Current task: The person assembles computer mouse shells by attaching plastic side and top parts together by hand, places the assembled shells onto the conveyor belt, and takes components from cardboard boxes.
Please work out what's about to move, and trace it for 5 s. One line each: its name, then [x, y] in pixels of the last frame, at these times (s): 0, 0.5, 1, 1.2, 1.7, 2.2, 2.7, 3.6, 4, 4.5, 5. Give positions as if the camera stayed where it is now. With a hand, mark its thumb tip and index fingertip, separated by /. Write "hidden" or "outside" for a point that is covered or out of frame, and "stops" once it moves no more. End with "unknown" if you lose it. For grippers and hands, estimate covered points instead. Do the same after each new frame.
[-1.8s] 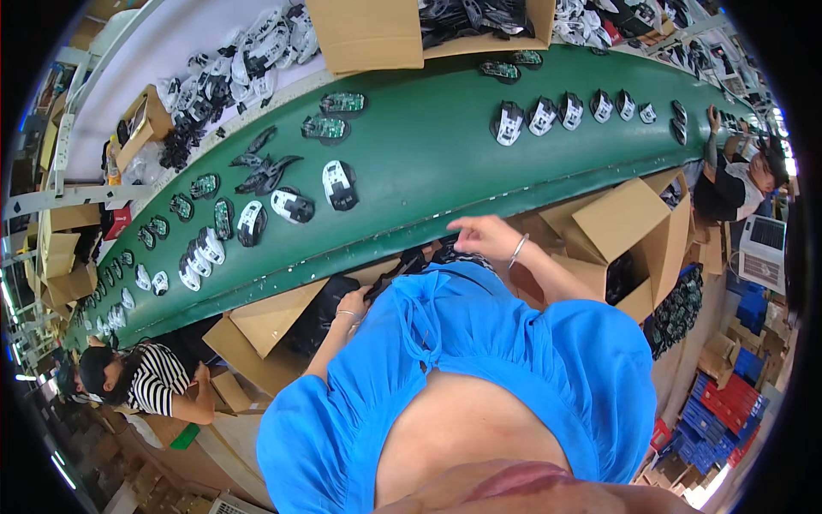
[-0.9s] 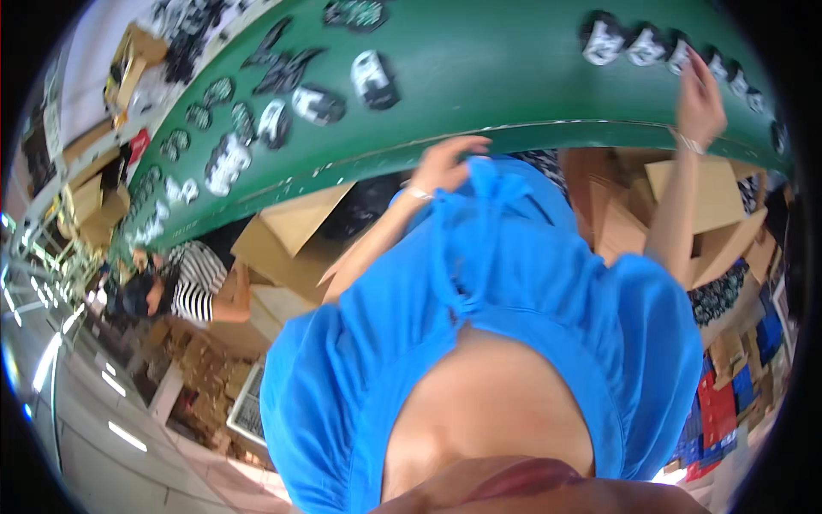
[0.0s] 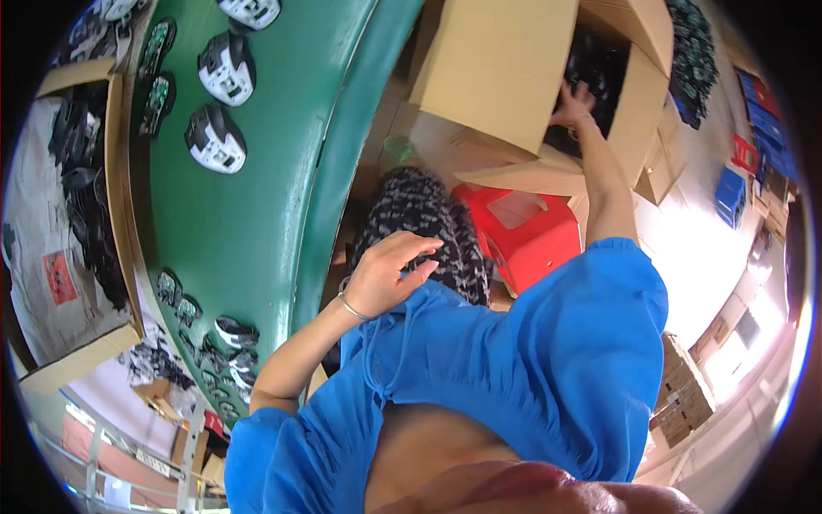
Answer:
white and black mouse shell: [236, 333] [236, 333] [236, 333] [236, 333] [240, 310] [256, 327] [245, 367] [235, 438] [217, 454] [215, 454] [205, 462]
bunch of black plastic side panels: hidden hidden [642, 184] [259, 455] [202, 436] stops
black plastic side panel: hidden hidden hidden hidden hidden [227, 248] [203, 289] [218, 392] [202, 416] [207, 409] [193, 416]
left hand: [431, 267]/[439, 244] [346, 292]/[343, 281] [293, 349]/[289, 340] [271, 351]/[268, 344] [263, 303]/[236, 313] [255, 320]/[265, 334] [247, 365]/[236, 346] [224, 417]/[214, 399] [208, 431]/[198, 413] [210, 423]/[198, 407] [221, 432]/[196, 422]
right hand: [546, 124]/[557, 78] [595, 96]/[598, 88] [645, 82]/[653, 55] [343, 215]/[291, 232] [231, 256]/[200, 289] [211, 253]/[215, 224] [194, 291]/[195, 284] [220, 395]/[213, 388] [197, 420]/[188, 409] [211, 416]/[200, 401] [192, 412]/[181, 400]

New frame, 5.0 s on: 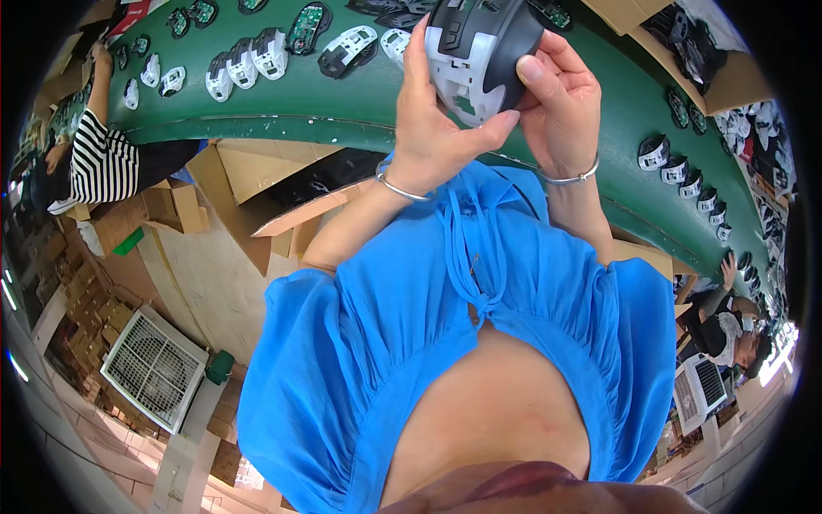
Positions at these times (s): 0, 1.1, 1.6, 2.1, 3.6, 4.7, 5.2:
white and black mouse shell: [473, 54] [588, 98] [626, 144] [623, 133] stops
white and black mouse shell: [396, 46] [396, 46] [396, 46] [436, 55] [447, 48] [426, 36] [410, 21]
black plastic side panel: hidden hidden hidden [549, 88] [490, 59] [485, 59] [485, 48]
left hand: [519, 123]/[439, 15] [505, 129]/[495, 73] [358, 41]/[353, 22] [450, 66]/[409, 53] [456, 40]/[453, 26] [468, 104]/[433, 16] [450, 95]/outside
right hand: [530, 62]/[525, 33] [609, 105]/[601, 89] [635, 134]/[649, 124] [554, 115]/[557, 110] [495, 76]/[513, 43] [484, 72]/[482, 36] [462, 89]/[473, 49]

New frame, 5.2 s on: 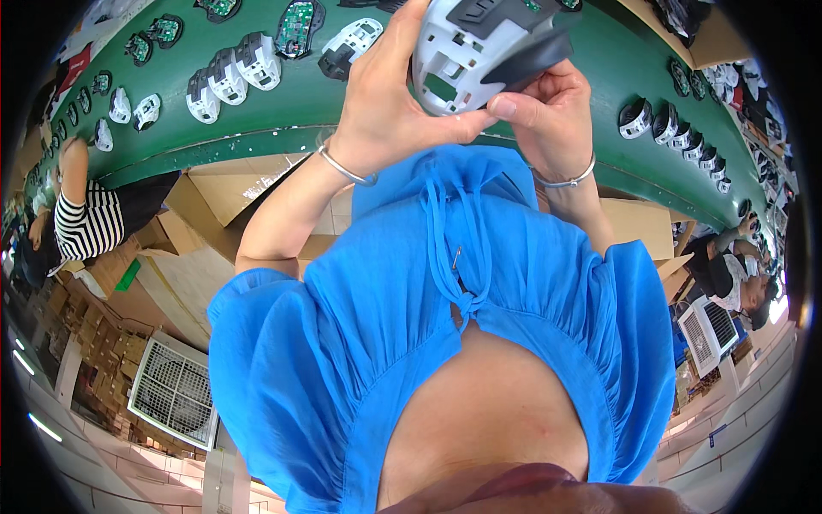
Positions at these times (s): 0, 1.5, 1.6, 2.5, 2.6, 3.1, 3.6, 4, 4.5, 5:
white and black mouse shell: [478, 49] [619, 115] [619, 114] [612, 106] stops
white and black mouse shell: [349, 48] [358, 40] [357, 42] [388, 56] [415, 72] [411, 93] [391, 59] [389, 69] [382, 59] [377, 61]
black plastic side panel: hidden [552, 91] [552, 91] [547, 94] [542, 90] [457, 70] [459, 76] [449, 63] [450, 56] [442, 49]
left hand: [487, 112]/outside [356, 67]/[342, 44] [343, 62]/[327, 41] [388, 74]/[390, 28] [407, 119]/[408, 31] [387, 84]/[401, 16] [357, 28]/[401, 36] [377, 38]/[391, 39] [407, 54]/[391, 32] [405, 56]/[384, 43]
right hand: [497, 101]/[502, 50] [630, 106]/[628, 92] [632, 107]/[633, 96] [552, 89]/[557, 94] [540, 78]/[545, 80] [426, 105]/[454, 88] [464, 71]/[481, 1] [439, 58]/[448, 22] [433, 64]/[442, 22] [419, 91]/[423, 36]

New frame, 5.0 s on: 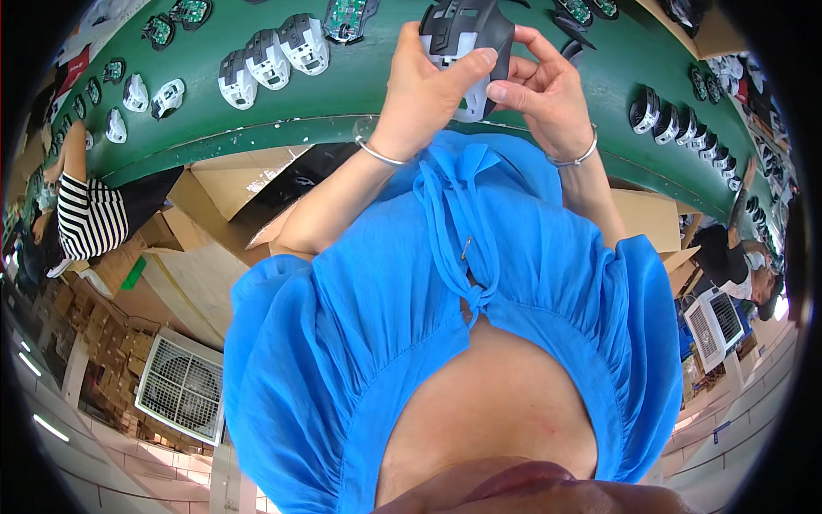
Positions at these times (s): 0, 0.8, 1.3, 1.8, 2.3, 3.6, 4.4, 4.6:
white and black mouse shell: [462, 54] [489, 75] [583, 52] [636, 84] stops
white and black mouse shell: [304, 44] [304, 44] [304, 44] [304, 41] [317, 25] [408, 42] stops
black plastic side panel: hidden hidden hidden hidden hidden [465, 13] [421, 37] [429, 27]
left hand: [490, 54]/[458, 36] [489, 125]/[483, 41] [495, 71]/[472, 37] [310, 47]/[272, 44] [338, 41]/[294, 26] [416, 88]/[377, 9] [391, 14]/[425, 12] [385, 12]/[428, 12]
right hand: [495, 87]/[493, 35] [501, 121]/[478, 29] [604, 68]/[601, 58] [638, 112]/[657, 119] [527, 14]/outside [461, 57]/[469, 19] [431, 45]/[455, 2] [439, 39]/[468, 10]

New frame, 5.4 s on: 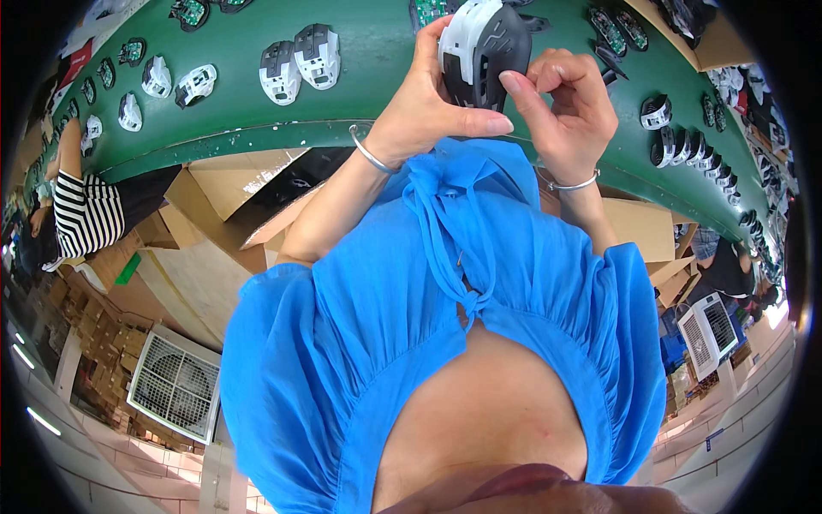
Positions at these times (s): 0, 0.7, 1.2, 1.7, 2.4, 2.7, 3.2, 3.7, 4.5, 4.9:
white and black mouse shell: [479, 54] [478, 98] [486, 84] [475, 113] [483, 76] [491, 66] [437, 69] [434, 60] [414, 57] [411, 50]
black plastic side panel: [507, 51] [485, 131] [484, 120] hidden hidden hidden hidden hidden hidden hidden
black plastic side panel: [609, 88] [609, 88] [609, 88] [609, 88] [609, 88] [609, 88] [608, 86] [463, 66] [450, 62] [437, 64]
left hand: [507, 126]/[463, 19] [456, 149]/[460, 63] [464, 134]/[428, 43] [443, 147]/[447, 67] [458, 106]/[460, 61] [456, 63]/[456, 32] [415, 36]/[442, 46] [418, 25]/[427, 20] [440, 63]/[400, 13] [433, 55]/[401, 13]
right hand: [505, 79]/[536, 79] [497, 131]/[489, 22] [507, 125]/[492, 24] [492, 156]/[468, 64] [509, 89]/[490, 54] [485, 100]/[515, 58] [603, 78]/[614, 91] [463, 54]/[477, 50] [458, 49]/[449, 36] [459, 43]/[440, 35]

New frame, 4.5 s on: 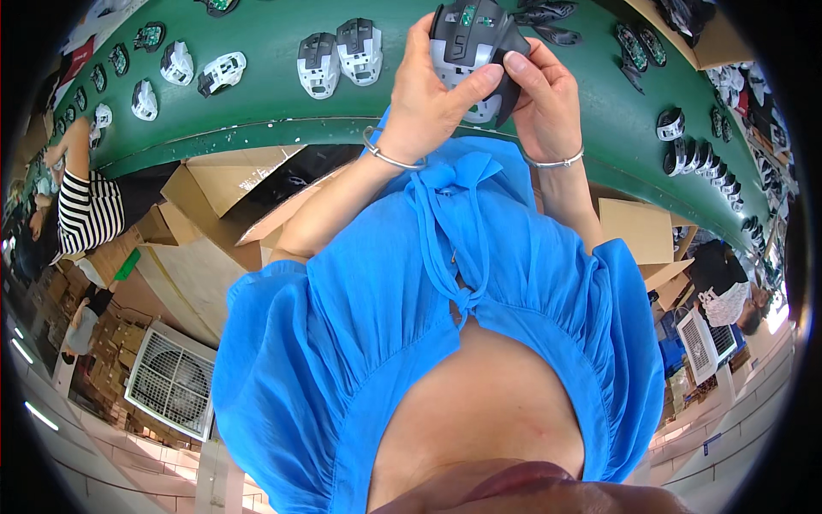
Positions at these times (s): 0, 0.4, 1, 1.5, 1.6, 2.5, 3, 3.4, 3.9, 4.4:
white and black mouse shell: [470, 60] [466, 53] [472, 39] [476, 99] [487, 82] [503, 91] [644, 124] stops
bunch of black plastic side panels: [632, 75] [632, 75] [632, 75] [632, 75] [632, 75] [632, 75] [632, 75] [636, 69] [577, 20] outside
pile of black curved plastic parts: [546, 21] [546, 21] [546, 21] [546, 21] [546, 21] [546, 21] [546, 21] [546, 21] [553, 10] outside
left hand: [498, 70]/[457, 15] [490, 61]/[458, 16] [474, 111]/[431, 13] [454, 152]/[456, 62] [474, 140]/[469, 61] [480, 113]/[488, 63] [449, 65]/[446, 50] [432, 77]/[431, 59] [412, 74]/[414, 62] [381, 92]/[381, 77]
right hand: [513, 58]/[501, 43] [512, 52]/[492, 41] [511, 56]/[498, 30] [491, 142]/[480, 56] [508, 104]/[493, 53] [534, 115]/[524, 76] [636, 127]/[647, 157] [616, 70]/[632, 63] [551, 17]/[582, 27] outside

